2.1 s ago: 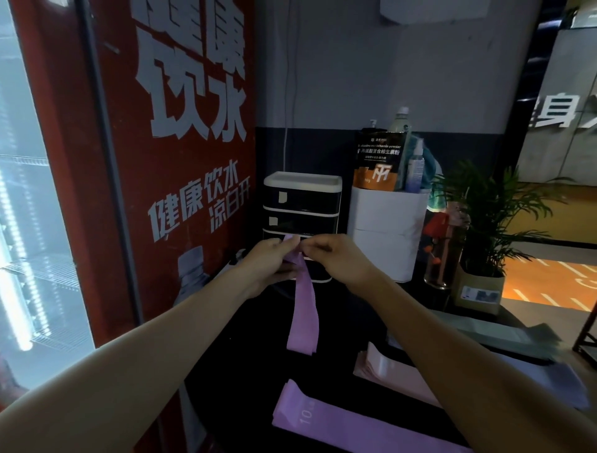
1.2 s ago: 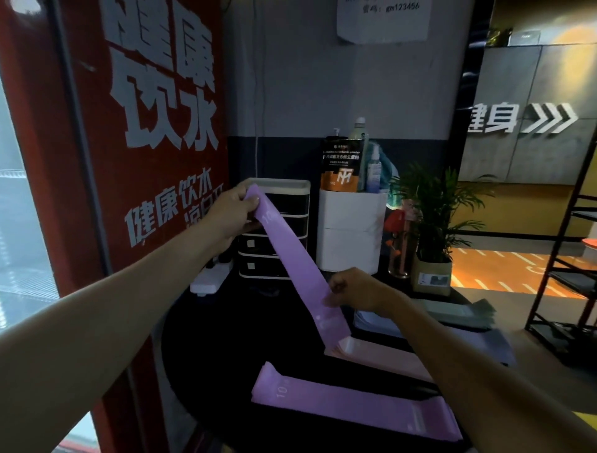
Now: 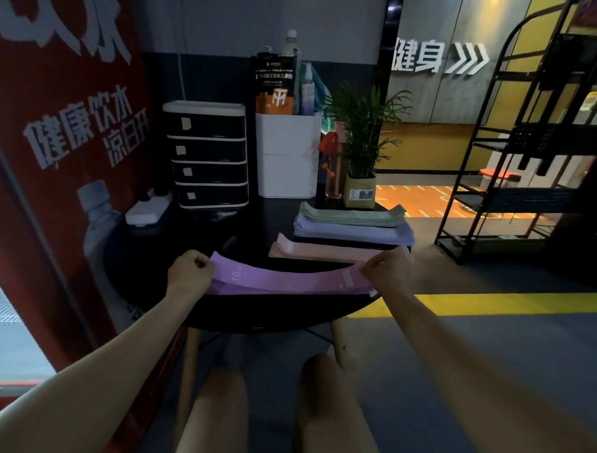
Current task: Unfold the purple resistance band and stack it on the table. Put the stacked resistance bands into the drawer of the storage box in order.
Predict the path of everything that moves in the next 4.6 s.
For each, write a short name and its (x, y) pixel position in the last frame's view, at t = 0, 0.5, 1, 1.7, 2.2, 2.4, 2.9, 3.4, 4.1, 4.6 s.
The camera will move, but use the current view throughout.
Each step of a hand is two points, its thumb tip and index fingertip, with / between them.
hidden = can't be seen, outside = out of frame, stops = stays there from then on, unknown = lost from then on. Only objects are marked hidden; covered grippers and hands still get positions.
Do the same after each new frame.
left hand: (209, 264)/(210, 264) (210, 271)/(208, 269) (213, 269)/(207, 251) (211, 274)/(213, 256) (189, 224)/(183, 213) (179, 205)/(172, 196) (175, 171)/(170, 166) (174, 149)/(169, 145) (178, 134)/(167, 134) (174, 139)/(165, 138)
right hand: (364, 266)/(367, 267) (362, 277)/(366, 274) (280, 292)/(285, 266) (281, 290)/(286, 270) (257, 233)/(265, 221) (241, 213)/(248, 202) (237, 172)/(244, 170) (240, 143)/(250, 142) (233, 130)/(243, 132) (231, 134)/(241, 137)

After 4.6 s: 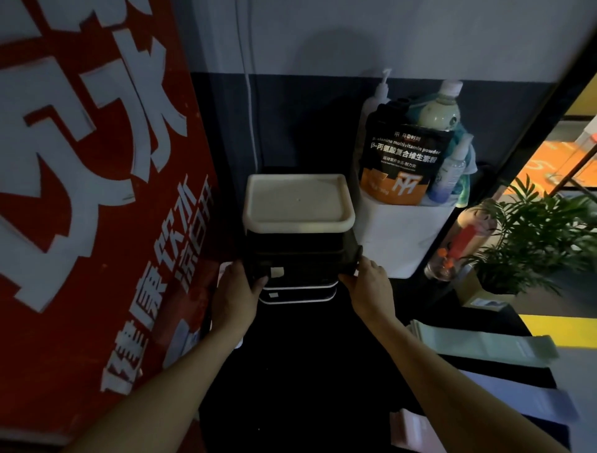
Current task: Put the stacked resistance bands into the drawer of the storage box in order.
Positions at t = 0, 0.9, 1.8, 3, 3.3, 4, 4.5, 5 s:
dark translucent drawer with label: (302, 266) (307, 284) stops
left hand: (265, 277)/(250, 266) (267, 310)/(253, 287) outside outside outside outside outside outside
right hand: (342, 272)/(354, 268) (350, 312)/(362, 296) outside outside outside outside outside outside

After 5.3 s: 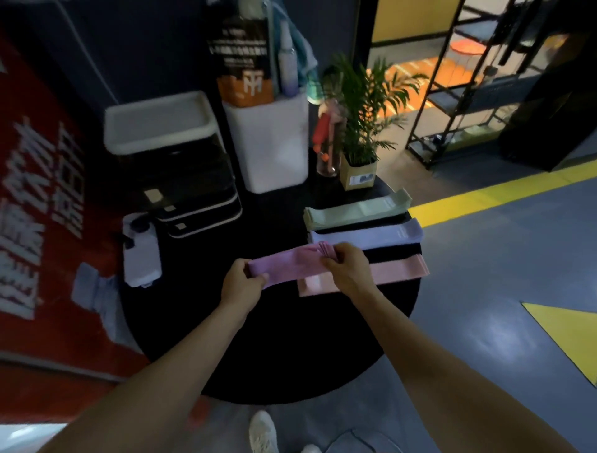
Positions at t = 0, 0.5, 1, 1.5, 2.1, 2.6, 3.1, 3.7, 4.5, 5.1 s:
stack of purple resistance bands: (292, 263) (186, 163) (170, 168) (178, 174) (181, 170) (180, 152) hidden hidden hidden hidden
dark translucent drawer with label: (187, 185) (187, 185) (187, 185) (187, 185) (187, 192) (188, 170) (187, 161) stops
dark translucent drawer with label: (198, 203) (198, 203) (198, 203) (198, 203) (198, 203) (198, 203) (198, 203) (198, 203) (193, 191) (193, 211)
left hand: (263, 272)/(255, 262) (153, 169)/(140, 158) (139, 166)/(135, 162) (158, 178)/(156, 172) (160, 190)/(164, 184) (156, 169)/(151, 140) (152, 162)/(155, 144) (144, 185)/(136, 165) (160, 198)/(144, 198) (160, 224)/(139, 206)
right hand: (323, 259)/(325, 258) (220, 158)/(227, 161) (192, 152)/(203, 162) (195, 154)/(212, 159) (222, 171)/(223, 155) (216, 153)/(225, 131) (211, 149)/(221, 137) (216, 166)/(224, 155) (215, 182)/(228, 166) (223, 207)/(235, 191)

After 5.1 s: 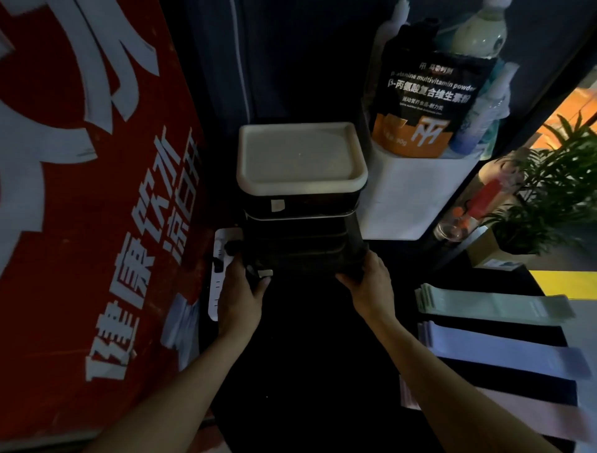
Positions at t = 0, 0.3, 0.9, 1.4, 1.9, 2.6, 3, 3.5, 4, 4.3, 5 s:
stack of pink resistance bands: (508, 409) (508, 409) (508, 409) (511, 417) (514, 419) (470, 408) (514, 423) (478, 407) (489, 413) (487, 414) (478, 411)
left hand: (266, 275)/(248, 247) (262, 279)/(248, 255) (332, 353)/(322, 328) (412, 392)/(389, 373) (409, 389)/(398, 382) (376, 369)/(369, 355) (429, 376)/(437, 375) (428, 391)/(414, 371) (437, 388)/(428, 387) (439, 397)/(426, 383) (427, 390)/(422, 372)
right hand: (340, 273)/(357, 253) (343, 277)/(356, 260) (414, 361)/(422, 345) (470, 413)/(471, 401) (469, 415)/(470, 407) (416, 393)/(414, 378) (440, 382)/(437, 383) (502, 396)/(497, 410) (508, 409)/(513, 423) (499, 411)/(506, 424) (487, 400)/(495, 411)

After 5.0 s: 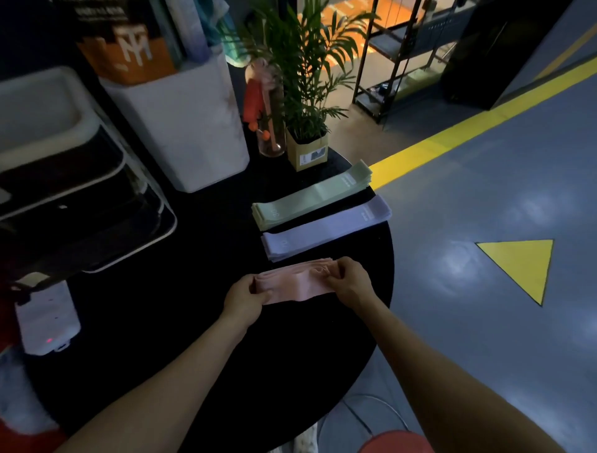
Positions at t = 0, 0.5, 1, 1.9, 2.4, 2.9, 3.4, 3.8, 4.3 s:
stack of pink resistance bands: (296, 282) (198, 218) (75, 189) (78, 228) (66, 231) (70, 226) (76, 201) (70, 203) hidden
dark translucent drawer with label: (86, 250) (86, 250) (86, 250) (86, 250) (86, 250) (96, 250) (93, 225) (82, 217) (83, 211)
left hand: (270, 290)/(266, 278) (162, 239)/(158, 222) (34, 206)/(33, 197) (41, 237)/(38, 217) (27, 260)/(79, 234) (43, 249)/(85, 241) (49, 234)/(47, 213) (38, 235)/outside (41, 223)/outside
right hand: (315, 270)/(328, 274) (230, 205)/(243, 206) (106, 168)/(128, 176) (103, 209)/(116, 213) (105, 216)/(107, 207) (123, 222)/(107, 210) (125, 189)/(121, 177) (124, 188)/(130, 159) (118, 186)/(131, 158)

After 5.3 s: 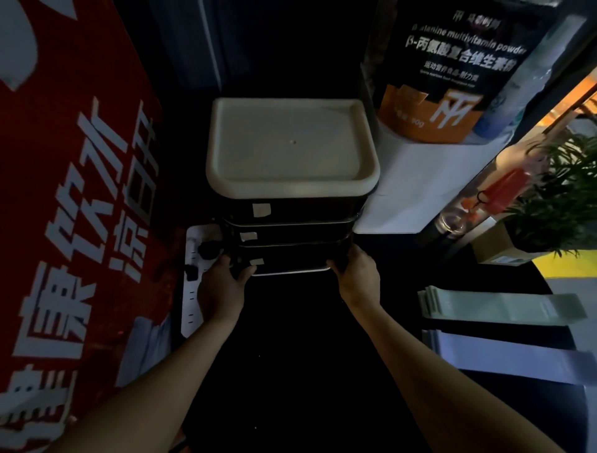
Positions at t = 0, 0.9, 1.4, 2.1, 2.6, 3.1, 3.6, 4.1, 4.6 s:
stack of blue resistance bands: (508, 358) (508, 358) (508, 358) (503, 356) (502, 355) (471, 364) (496, 370) (473, 361) (473, 362)
dark translucent drawer with label: (292, 260) (293, 299) stops
left hand: (251, 264)/(233, 259) (246, 311)/(232, 291) (314, 347)/(301, 326) (437, 349)/(414, 345) (441, 347)/(419, 337) (415, 347)/(401, 342) (442, 392)/(465, 362) (459, 362)/(432, 352) (464, 365)/(428, 351)
right hand: (328, 260)/(340, 249) (340, 306)/(350, 297) (384, 340)/(394, 319) (489, 364)/(489, 351) (499, 368)/(488, 357) (441, 360)/(433, 347) (458, 359)/(467, 365) (516, 363)/(524, 366) (513, 371)/(519, 370)

